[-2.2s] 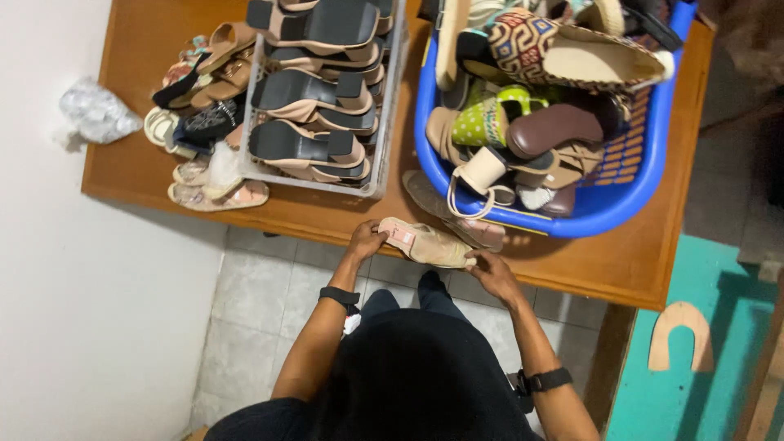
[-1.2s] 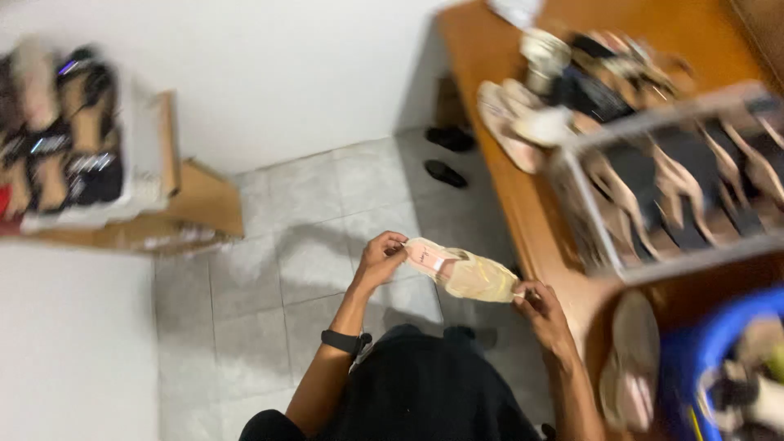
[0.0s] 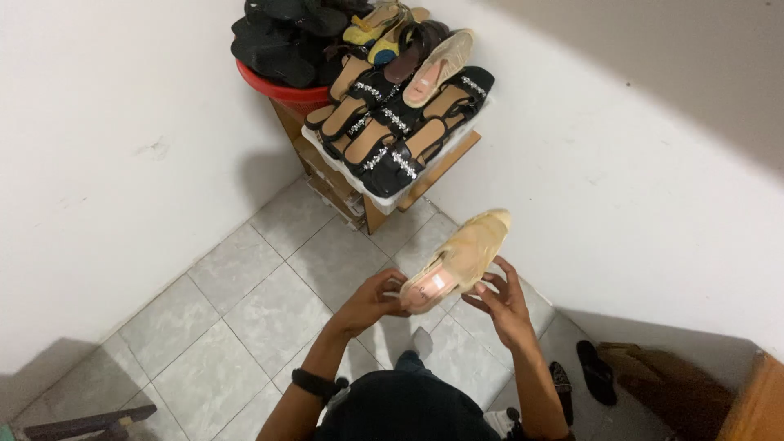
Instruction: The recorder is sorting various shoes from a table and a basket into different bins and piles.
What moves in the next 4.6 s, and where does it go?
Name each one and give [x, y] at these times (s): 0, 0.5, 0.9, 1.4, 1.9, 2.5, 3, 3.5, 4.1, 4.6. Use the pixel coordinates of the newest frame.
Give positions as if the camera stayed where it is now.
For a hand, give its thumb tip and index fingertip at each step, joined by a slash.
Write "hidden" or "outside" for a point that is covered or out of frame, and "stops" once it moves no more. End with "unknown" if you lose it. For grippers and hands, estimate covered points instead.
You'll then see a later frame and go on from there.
golden tan espadrille mule: [457, 260] [444, 184] [460, 126] [481, 89] [494, 94] [494, 111] stops
left hand: [409, 306]/[409, 291] [412, 222]/[409, 210] [414, 149]/[420, 134] [447, 116]/[453, 98] [465, 115]/[470, 102] [451, 123]/[465, 123] [476, 190]/[489, 186] [598, 436]/[608, 430] outside outside
right hand: [479, 286]/[491, 257] [430, 213]/[461, 183] [442, 147]/[479, 130] [470, 111]/[498, 100] [483, 109]/[511, 97] [507, 148]/[533, 134] [551, 260]/[592, 257] outside outside outside

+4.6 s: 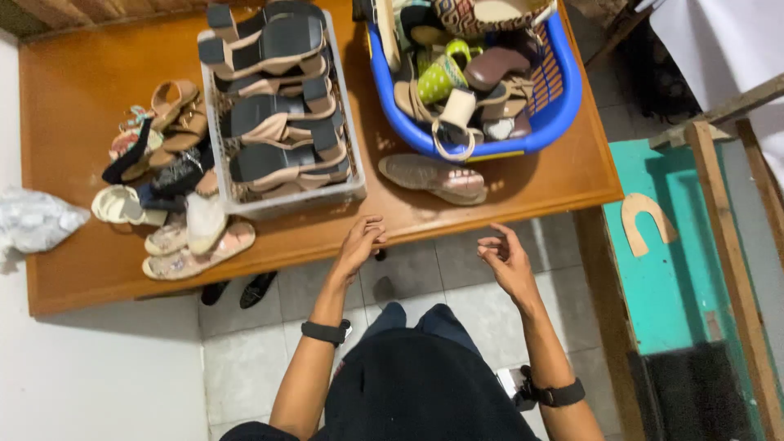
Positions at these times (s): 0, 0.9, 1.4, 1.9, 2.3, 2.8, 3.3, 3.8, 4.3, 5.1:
pale beige espadrille mule: [431, 176] [426, 189] [416, 203] [326, 365] outside outside outside outside outside outside
left hand: [379, 229]/[382, 219] [398, 182]/[374, 167] [382, 217]/[365, 215] [311, 437]/outside outside outside outside outside outside outside
right hand: [482, 251]/[491, 225] [476, 198]/[473, 200] [464, 197]/[456, 181] [366, 316]/[345, 303] outside outside outside outside outside outside

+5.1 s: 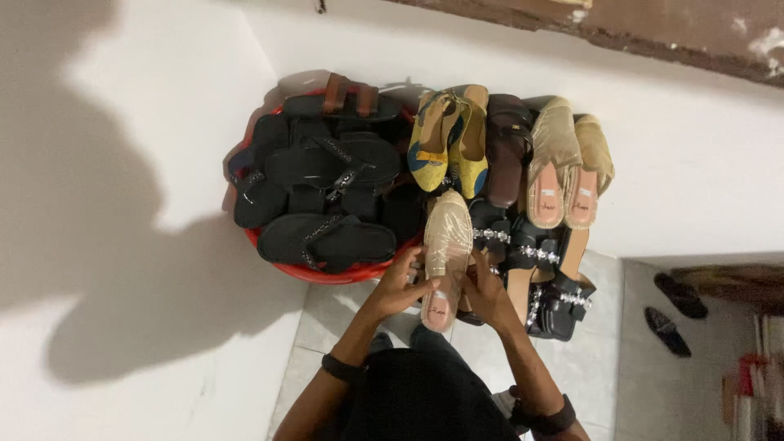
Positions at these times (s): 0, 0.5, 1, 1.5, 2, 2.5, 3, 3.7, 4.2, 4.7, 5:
pale beige espadrille mule: [446, 258] [454, 254] [450, 253] [313, 245] stops
left hand: [437, 283]/[428, 248] [446, 285]/[433, 244] [440, 288]/[427, 242] [417, 299]/[415, 253] [466, 403]/[487, 374] outside outside outside outside outside outside
right hand: [459, 274]/[469, 245] [465, 276]/[480, 242] [457, 280]/[477, 243] [473, 307]/[508, 282] [517, 417]/[563, 408] outside outside outside outside outside outside

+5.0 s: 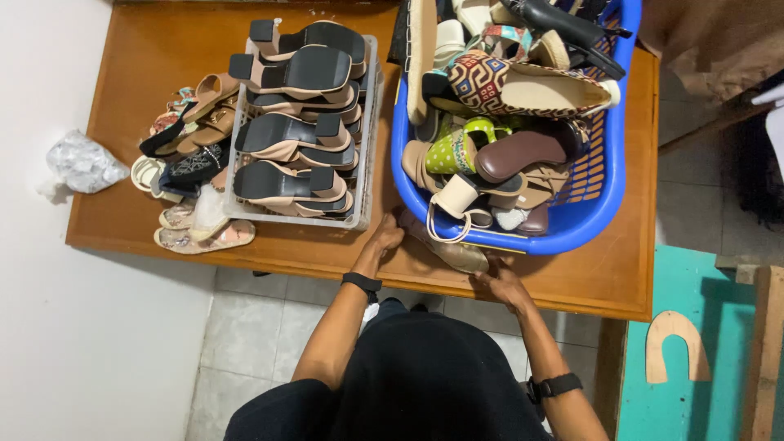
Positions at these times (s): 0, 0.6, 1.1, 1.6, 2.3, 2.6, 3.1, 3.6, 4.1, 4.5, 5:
golden tan espadrille mule: [445, 245] [402, 267] [263, 399] outside outside outside outside outside outside outside outside
left hand: [395, 234]/[398, 229] [350, 274]/[347, 263] outside outside outside outside outside outside outside outside outside
right hand: [476, 272]/[480, 256] [449, 276]/[445, 257] [281, 371]/[266, 359] outside outside outside outside outside outside outside outside

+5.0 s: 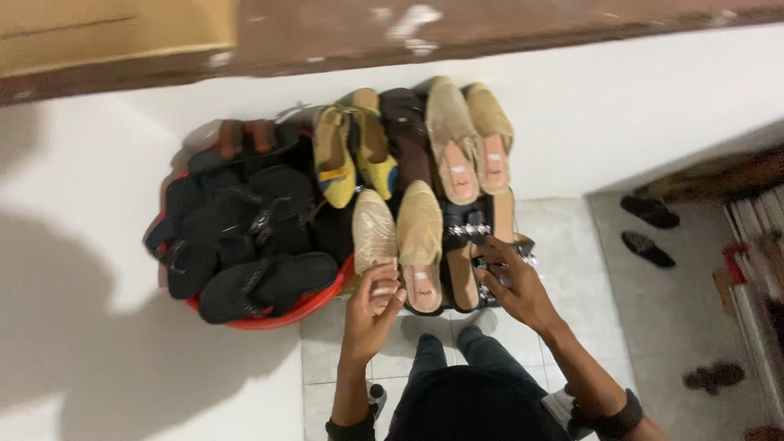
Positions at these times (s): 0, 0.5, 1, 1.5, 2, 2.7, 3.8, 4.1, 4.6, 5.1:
left hand: [401, 289]/[388, 265] [588, 400]/[596, 380] outside outside outside outside outside outside outside outside
right hand: [479, 271]/[491, 238] [659, 403]/[677, 370] outside outside outside outside outside outside outside outside

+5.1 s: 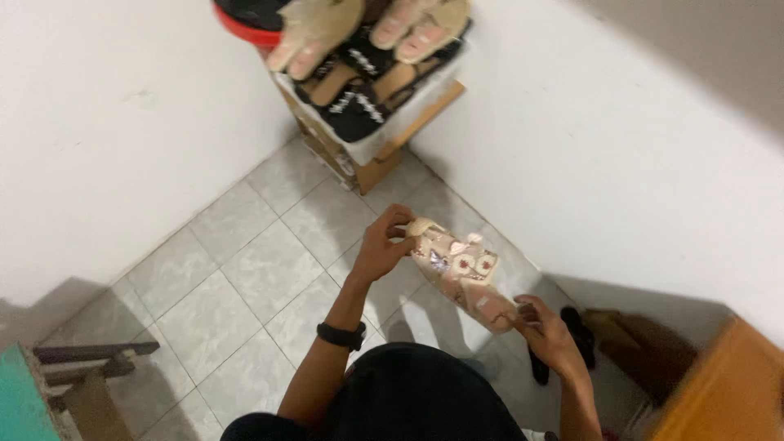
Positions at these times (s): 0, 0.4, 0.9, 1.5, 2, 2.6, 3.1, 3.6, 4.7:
pink embellished mule with bow: [462, 274] [328, 256] [270, 171] [263, 80] [257, 73] [252, 69] [247, 64] [237, 57] [223, 80]
left hand: [419, 242]/[414, 220] [268, 233]/[260, 213] [217, 123]/[217, 105] [219, 85]/[230, 75] [202, 95]/[223, 81] [208, 97]/[228, 78] [212, 104]/[229, 82] [204, 103]/[224, 82] [239, 183]/[267, 174]
right hand: [511, 313]/[517, 303] [345, 262]/[347, 233] [286, 180]/[290, 166] [268, 87]/[278, 85] [264, 83]/[273, 84] [259, 79]/[281, 77] [250, 72]/[270, 67] [244, 78]/[263, 59] [291, 203]/[329, 198]

